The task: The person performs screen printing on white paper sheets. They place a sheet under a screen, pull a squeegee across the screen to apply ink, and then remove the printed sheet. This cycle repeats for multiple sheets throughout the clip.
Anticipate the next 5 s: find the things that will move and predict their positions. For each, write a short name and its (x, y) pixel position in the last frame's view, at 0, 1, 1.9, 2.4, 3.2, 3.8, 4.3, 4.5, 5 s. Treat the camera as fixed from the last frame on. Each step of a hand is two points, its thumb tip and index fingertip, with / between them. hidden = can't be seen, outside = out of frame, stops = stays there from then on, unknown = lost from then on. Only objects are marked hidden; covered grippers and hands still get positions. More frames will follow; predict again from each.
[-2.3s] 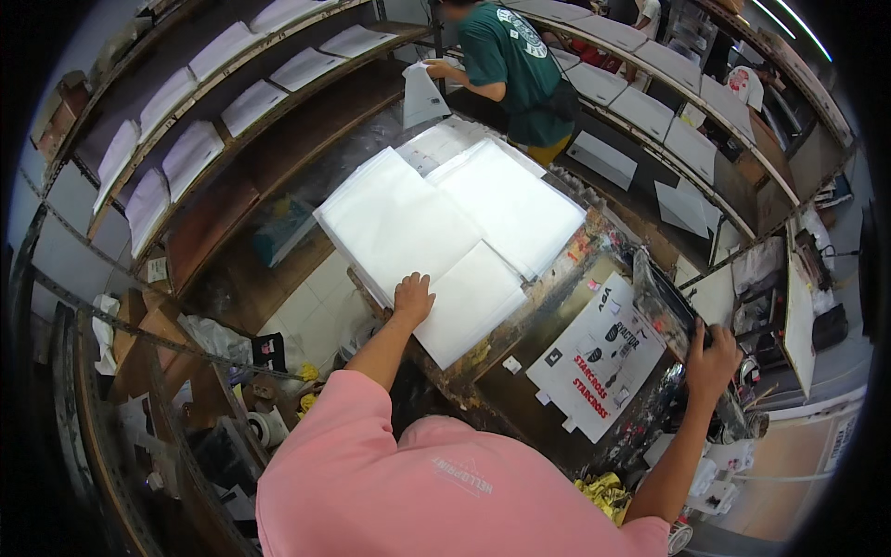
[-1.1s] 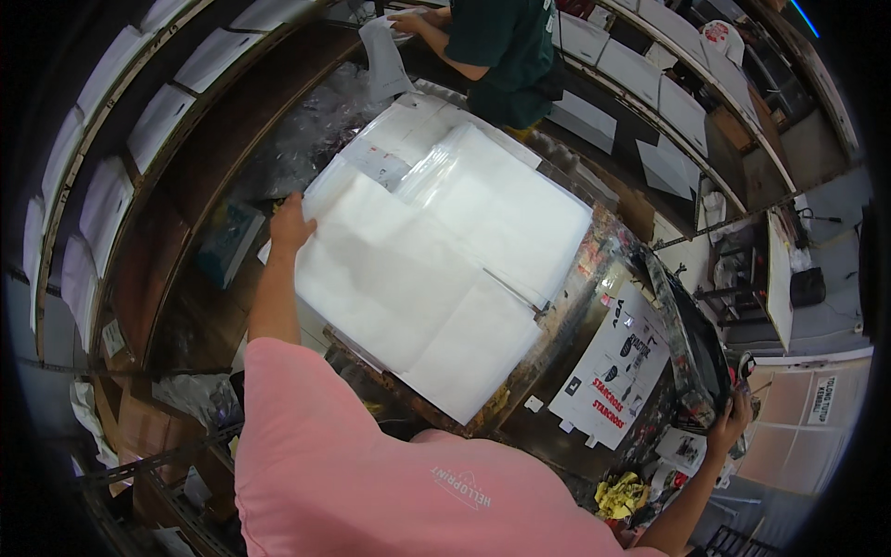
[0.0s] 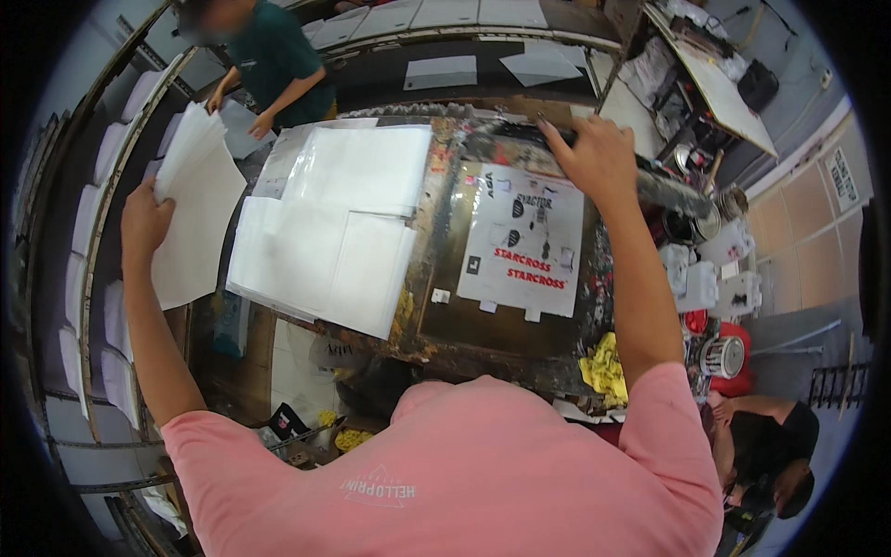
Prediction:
ink-stained screen printing frame: (599, 164) (574, 165) (572, 156) (568, 154) (565, 153) (579, 148) (572, 150) stops
small black squeegee: (568, 136) (578, 124) (574, 121) (579, 115) stops
stack of white sheets: (192, 209) (489, 251) (482, 242) (493, 255) (488, 243) (486, 245) (484, 244) (487, 251) (490, 253)
left hand: (167, 201)/(156, 177) (414, 237)/(411, 228) (419, 223)/(398, 204) (543, 212)/(545, 196) (474, 237)/(476, 228) (412, 289)/(419, 272) (444, 211)/(444, 189) (449, 194)/(449, 180) (448, 202)/(445, 188)
right hand: (544, 129)/(574, 128) (551, 119)/(582, 118) (548, 114)/(573, 113) (552, 108)/(584, 113) (552, 107)/(581, 113) (559, 104)/(588, 103) (556, 105)/(587, 112) stops

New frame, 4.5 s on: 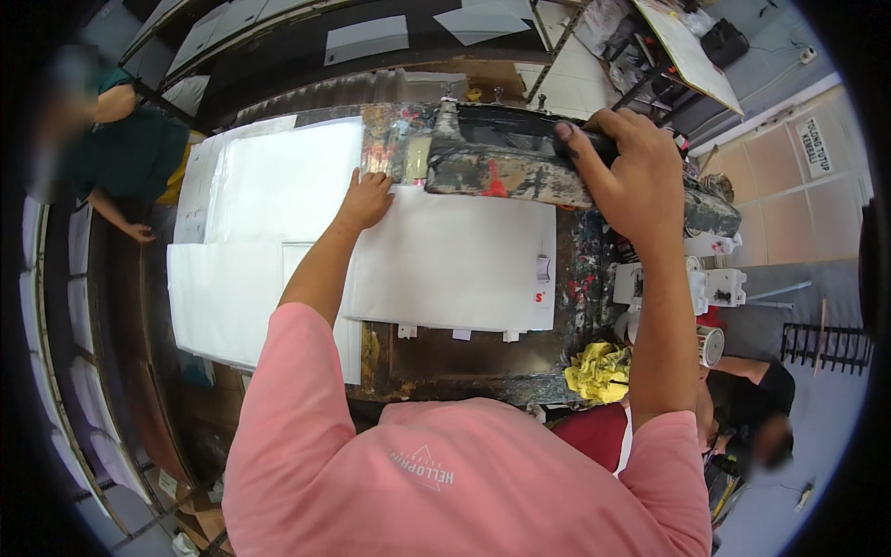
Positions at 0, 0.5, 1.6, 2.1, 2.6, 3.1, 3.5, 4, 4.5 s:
ink-stained screen printing frame: (557, 167) (564, 166) (576, 191) (588, 207) (581, 186) (555, 206) (527, 223) stops
small black squeegee: (599, 143) (592, 143) (582, 148) (578, 155) (571, 151) (587, 175) (519, 270) (500, 136) (514, 252)
left hand: (391, 197)/(388, 180) (392, 206)/(385, 188) (467, 314)/(461, 285) (474, 318)/(462, 284) (477, 319)/(463, 282) (501, 315)/(477, 271) (418, 306)/(458, 304) (411, 328)/(447, 326) (420, 309)/(460, 312)
right hand: (560, 130)/(601, 140) (555, 133)/(595, 134) (548, 145)/(578, 127) (556, 155)/(568, 134) (541, 152)/(576, 135) (555, 172)/(588, 166) (533, 282)/(526, 259) (507, 142)/(499, 133) (522, 270)/(514, 246)

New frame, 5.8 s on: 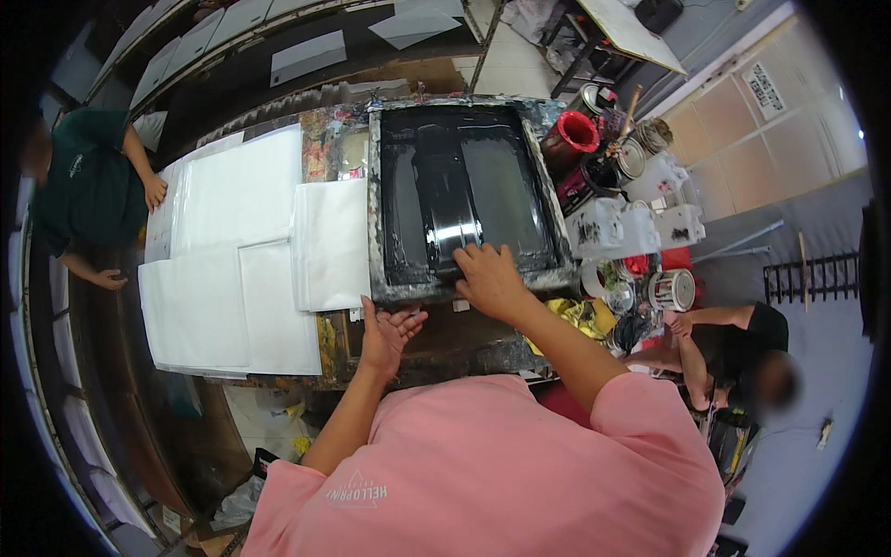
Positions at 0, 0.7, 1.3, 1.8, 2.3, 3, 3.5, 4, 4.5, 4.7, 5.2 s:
ink-stained screen printing frame: (459, 192) (454, 142) (462, 137) (460, 142) (448, 143) (458, 199) (458, 199) (465, 184) (452, 143) (445, 129) (458, 145)
small black squeegee: (459, 258) (459, 107) (464, 116) (464, 118) (458, 104) (458, 272) (438, 173) (466, 242) (463, 110) (465, 95) (465, 121)
white sheet with black print: hidden (391, 232) (360, 240) (119, 297) stops
white sheet with black print: hidden hidden hidden (337, 245) (337, 245) (337, 245) (337, 245) (337, 245) (337, 245) (392, 241) (350, 244)
left hand: (359, 296)/(406, 303) (380, 315)/(337, 292) (307, 277)/(276, 263) (449, 288)/(438, 260) (455, 296)/(444, 265) (358, 291)/(397, 301) (361, 301)/(391, 321) (337, 287)/(393, 283) (380, 316)/(342, 289) (388, 322)/(343, 297) (295, 283)/(264, 272)
right hand: (461, 285)/(461, 259) (424, 113)/(471, 100) (429, 119)/(469, 99) (426, 126)/(468, 109) (417, 109)/(465, 92) (469, 285)/(457, 264) (447, 188)/(437, 175) (445, 266)/(467, 234) (425, 119)/(474, 103) (423, 92)/(464, 81) (429, 122)/(470, 105)

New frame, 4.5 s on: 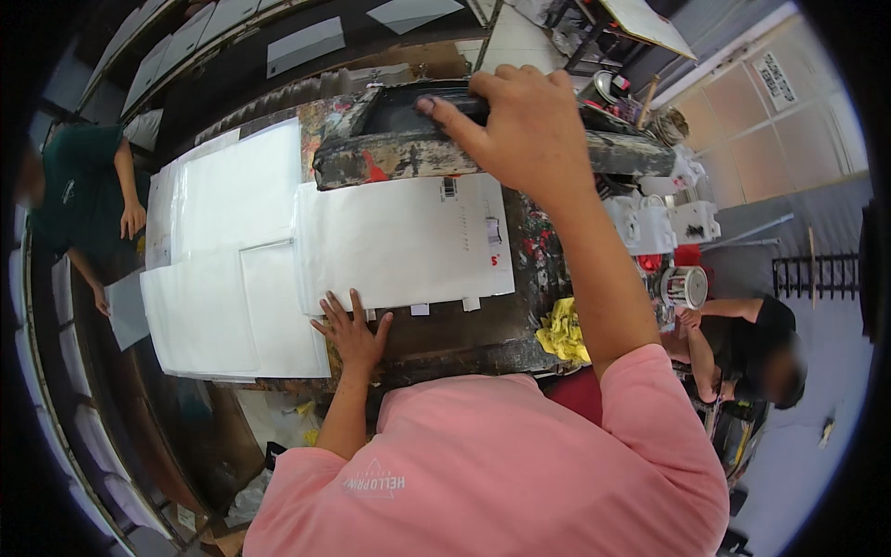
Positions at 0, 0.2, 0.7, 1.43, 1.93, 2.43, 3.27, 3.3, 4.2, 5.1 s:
ink-stained screen printing frame: (459, 142) (451, 126) (465, 142) (454, 141) (469, 149) (464, 191) (470, 188) (471, 184) (459, 130) (464, 153)
small black squeegee: (471, 106) (472, 88) (473, 117) (460, 99) (481, 127) (466, 274) (469, 255) (470, 247) (466, 90) (468, 123)
white sheet with black print: (400, 242) (398, 240) (353, 252) (124, 390) stops
white sheet with black print: hidden hidden hidden (337, 251) (337, 251) (337, 251) (337, 251) (337, 251) (402, 235) (137, 438)
left hand: (388, 315)/(348, 289) (396, 321)/(350, 297) (299, 288)/(266, 278) (452, 296)/(443, 269) (441, 285)/(425, 248) (367, 290)/(410, 293) (346, 296)/(401, 291) (340, 294)/(400, 287) (385, 277)/(338, 254) (446, 291)/(433, 262)
right hand: (428, 118)/(482, 96) (425, 88)/(470, 72) (433, 121)/(477, 99) (420, 107)/(472, 85) (440, 143)/(483, 116) (474, 287)/(462, 268) (459, 269)/(473, 242) (453, 270)/(475, 241) (425, 95)/(465, 71) (427, 130)/(476, 110)

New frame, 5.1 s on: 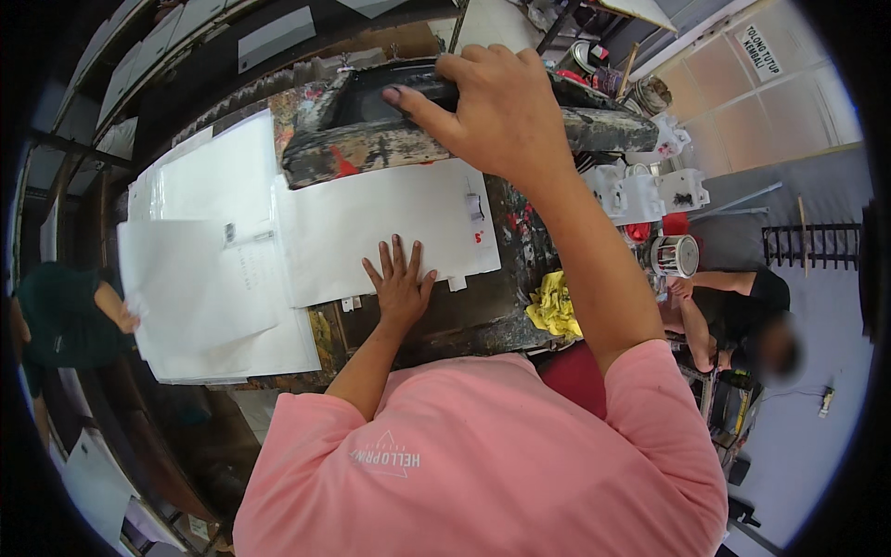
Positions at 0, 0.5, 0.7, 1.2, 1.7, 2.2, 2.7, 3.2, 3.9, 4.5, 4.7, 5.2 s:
ink-stained screen printing frame: (439, 128) (433, 116) (437, 123) (444, 113) (442, 143) (441, 170) (441, 170) (445, 123) (428, 101) (440, 122) stops
small black squeegee: (439, 95) (434, 76) (437, 86) (456, 76) (452, 170) (445, 256) (434, 182) (453, 114) (452, 63) (448, 94) (441, 92) (441, 87)
white sheet with black print: (379, 234) (379, 234) (379, 234) (379, 234) (379, 234) (379, 234) (379, 234) (379, 234) (354, 225) (166, 448) stops
left hand: (431, 272)/(416, 243) (427, 268)/(418, 241) (434, 271)/(423, 242) (445, 275)/(431, 244) (320, 279)/(369, 225) (348, 283)/(388, 293) (350, 287)/(383, 297) (373, 277)/(353, 244) (357, 246)/(311, 235) (440, 270)/(430, 240) (440, 275)/(427, 245) (442, 268)/(420, 235)
right hand: (395, 105)/(447, 82) (391, 91)/(437, 64) (395, 95)/(442, 69) (408, 80)/(454, 68) (434, 190)/(448, 142) (456, 269)/(443, 251) (446, 195)/(434, 177) (413, 123)/(463, 107) (404, 73)/(444, 49) (404, 107)/(454, 82) (396, 104)/(453, 79) (395, 105)/(446, 75)

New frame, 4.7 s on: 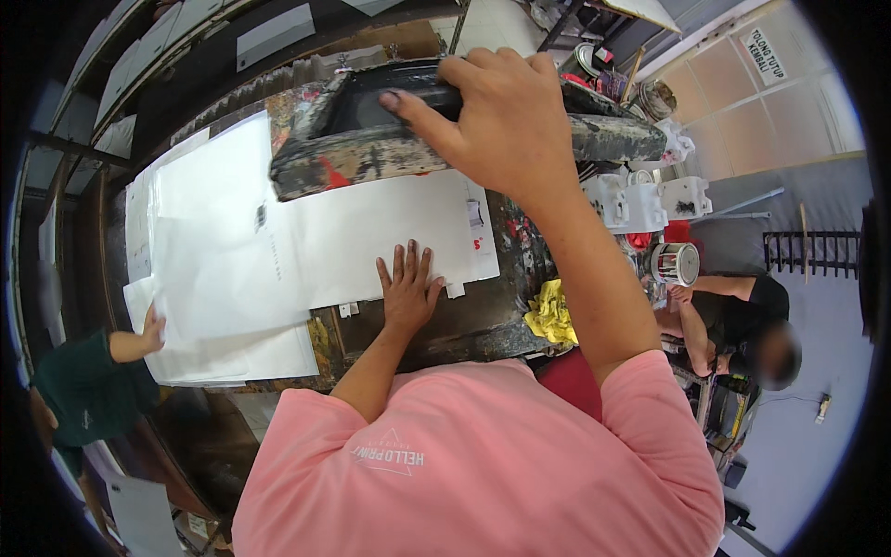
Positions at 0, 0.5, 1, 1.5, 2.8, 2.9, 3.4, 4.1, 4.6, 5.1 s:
ink-stained screen printing frame: (439, 128) (437, 123) (444, 170) (444, 170) (444, 170) (444, 170) (444, 135) (424, 105) (443, 130) (437, 105)
small black squeegee: (440, 100) (440, 95) (455, 207) (409, 95) (422, 147) (428, 187) (441, 120) (446, 65) (442, 90) (425, 67)
white sheet with black print: (376, 237) (376, 237) (376, 237) (376, 237) (376, 237) (376, 237) (376, 237) (351, 231) (222, 339) (222, 339)
left hand: (439, 280)/(425, 249) (441, 274)/(418, 240) (342, 293)/(390, 283) (350, 308)/(381, 301) (353, 296)/(390, 298) (353, 297)/(392, 295) (371, 267)/(342, 226) (334, 264)/(292, 252) (426, 282)/(415, 249) (429, 278)/(418, 248)
right hand: (391, 114)/(453, 86) (390, 115)/(445, 81) (459, 222)/(447, 201) (412, 106)/(404, 95) (428, 159)/(417, 145) (437, 197)/(426, 182) (400, 131)/(454, 107) (402, 69)/(447, 50) (396, 104)/(451, 80) (379, 79)/(439, 56)

